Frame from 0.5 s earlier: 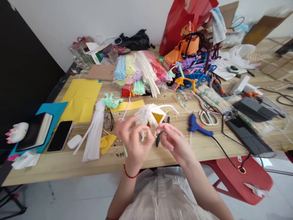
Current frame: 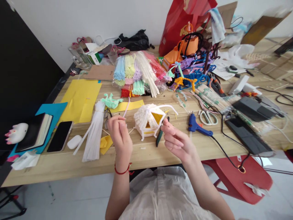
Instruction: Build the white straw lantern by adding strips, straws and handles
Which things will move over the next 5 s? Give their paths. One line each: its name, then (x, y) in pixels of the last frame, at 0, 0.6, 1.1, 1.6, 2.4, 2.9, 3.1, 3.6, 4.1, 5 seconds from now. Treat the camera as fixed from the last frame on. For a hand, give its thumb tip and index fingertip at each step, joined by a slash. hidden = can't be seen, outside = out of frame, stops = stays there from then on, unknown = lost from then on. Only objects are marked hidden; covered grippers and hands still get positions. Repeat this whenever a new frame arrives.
left hand: (123, 124)/(128, 128) (159, 132)/(165, 130) (158, 133)/(164, 131) (158, 131)/(163, 132) (156, 130)/(160, 128) (156, 131)/(162, 128) (155, 129)/(159, 129) (149, 127)/(153, 126) (137, 130)/(143, 137) (144, 129)/(147, 131)
right hand: (169, 129)/(165, 122) (164, 128)/(160, 136) (161, 130)/(159, 132) (160, 130)/(162, 140) (160, 130)/(160, 140) (160, 129)/(159, 139) (158, 129)/(157, 138) (164, 124)/(171, 151) (180, 122)/(172, 141) (177, 126)/(158, 133)

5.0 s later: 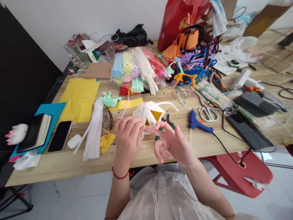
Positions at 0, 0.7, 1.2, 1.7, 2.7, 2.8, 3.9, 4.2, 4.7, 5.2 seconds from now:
left hand: (143, 127)/(146, 129) (130, 119)/(131, 127) (144, 127)/(149, 123) (151, 129)/(156, 128) (151, 130)/(154, 130) (151, 130)/(154, 130) (149, 133)/(149, 135) (148, 136)/(148, 138) (129, 122)/(132, 129) (149, 135)/(152, 131)
right hand: (175, 124)/(157, 131) (171, 125)/(182, 160) (161, 127)/(179, 161) (156, 129)/(168, 160) (156, 129)/(167, 159) (156, 128)/(166, 160) (152, 132)/(158, 148) (153, 131)/(159, 146) (156, 126)/(162, 143) (149, 132)/(152, 147)

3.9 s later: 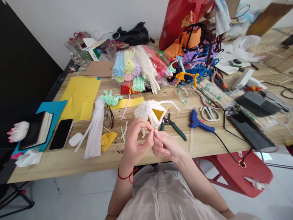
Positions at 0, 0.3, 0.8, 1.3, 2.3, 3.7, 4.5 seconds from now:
left hand: (152, 132)/(152, 133) (151, 134)/(151, 136) (131, 121)/(134, 127) (151, 133)/(154, 129) (153, 139)/(148, 140) (155, 133)/(154, 130) (155, 138)/(149, 139)
right hand: (154, 130)/(160, 146) (156, 129)/(161, 145) (159, 125)/(164, 142) (151, 130)/(154, 145) (150, 137)/(154, 145) (153, 130)/(153, 141) (153, 138)/(152, 139)

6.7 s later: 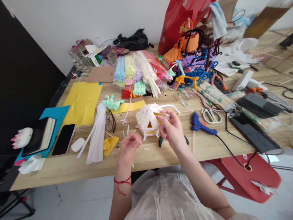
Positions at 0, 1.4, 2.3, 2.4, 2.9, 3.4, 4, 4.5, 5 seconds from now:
left hand: (139, 140)/(137, 145) (143, 135)/(144, 136) (158, 133)/(165, 131) (158, 133)/(165, 131) (158, 134)/(162, 132) (159, 134)/(165, 131) (163, 133)/(168, 131) (163, 131)/(167, 131) (129, 132)/(129, 131)
right hand: (159, 115)/(163, 115) (164, 126)/(166, 122) (165, 131)/(163, 127) (165, 131)/(163, 127) (164, 133)/(162, 130) (162, 135)/(164, 133) (163, 134)/(169, 133) (168, 136)/(168, 133) (171, 139)/(167, 141)

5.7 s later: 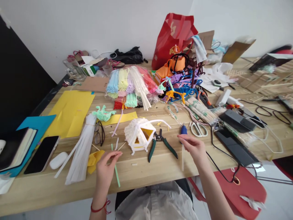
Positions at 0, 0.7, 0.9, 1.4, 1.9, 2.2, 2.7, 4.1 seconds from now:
short wooden stick: hidden hidden hidden (173, 109) (182, 101) (137, 152) (136, 143) (136, 144)
clear chopstick wrapper with green print: (175, 107) (175, 107) (175, 107) (167, 105) (172, 112) (161, 109) stops
left hand: (121, 154)/(121, 154) (121, 162)/(122, 168) (119, 165)/(120, 170) (121, 164)/(122, 169) (123, 162)/(124, 168) (133, 157)/(134, 152) (137, 149)/(142, 150) (137, 149)/(137, 150)
right hand: (180, 139)/(179, 138) (173, 120)/(173, 119) (174, 120)/(172, 119) (174, 111)/(171, 110) (180, 105)/(182, 97) (140, 150)/(147, 134) (140, 141)/(145, 133) (137, 142)/(144, 132)

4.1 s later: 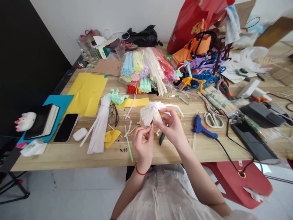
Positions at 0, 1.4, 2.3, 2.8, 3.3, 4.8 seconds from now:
green-handled wire cutters: (163, 137) (163, 137) (163, 137) (191, 138) (186, 138) (185, 147)
short wooden stick: (152, 124) (153, 122) (156, 129) (163, 127) (178, 130) (180, 134)
left hand: (153, 129)/(153, 130) (153, 128)/(152, 129) (154, 136)/(154, 137) (161, 134)/(161, 135) (172, 135)/(173, 136) (180, 142)/(179, 132)
right hand: (154, 122)/(161, 114) (154, 121)/(161, 113) (161, 136)/(177, 125) (187, 149)/(183, 130) (186, 150)/(183, 131) (194, 169)/(175, 154)

